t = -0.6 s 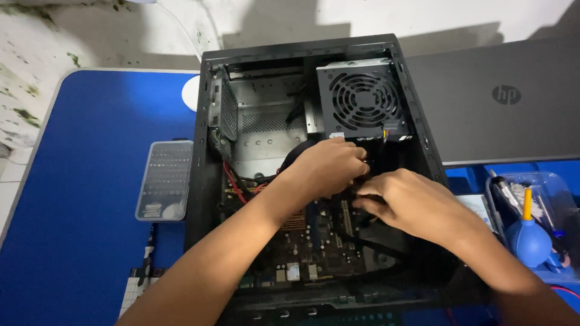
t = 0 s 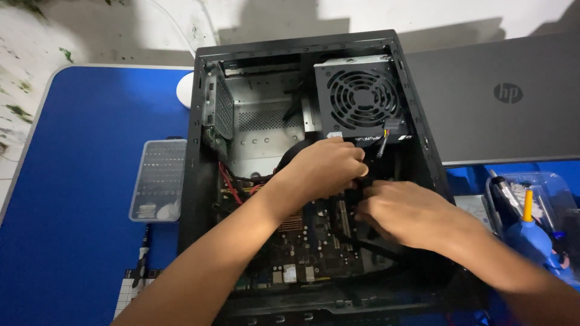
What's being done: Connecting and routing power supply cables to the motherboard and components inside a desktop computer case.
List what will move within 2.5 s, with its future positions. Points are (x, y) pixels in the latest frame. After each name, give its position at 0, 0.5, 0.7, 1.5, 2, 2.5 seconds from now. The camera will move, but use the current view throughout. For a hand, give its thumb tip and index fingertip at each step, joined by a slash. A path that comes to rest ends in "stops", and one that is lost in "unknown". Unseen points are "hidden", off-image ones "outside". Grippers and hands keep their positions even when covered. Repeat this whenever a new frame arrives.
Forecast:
left hand: (352, 184)/(358, 174) (353, 185)/(357, 174) (352, 186)/(356, 174) (349, 174)/(355, 175) stops
right hand: (368, 217)/(376, 224) (379, 219)/(391, 229) (378, 217)/(385, 223) (363, 211)/(373, 213) (356, 216)/(367, 215) (354, 214)/(370, 221)

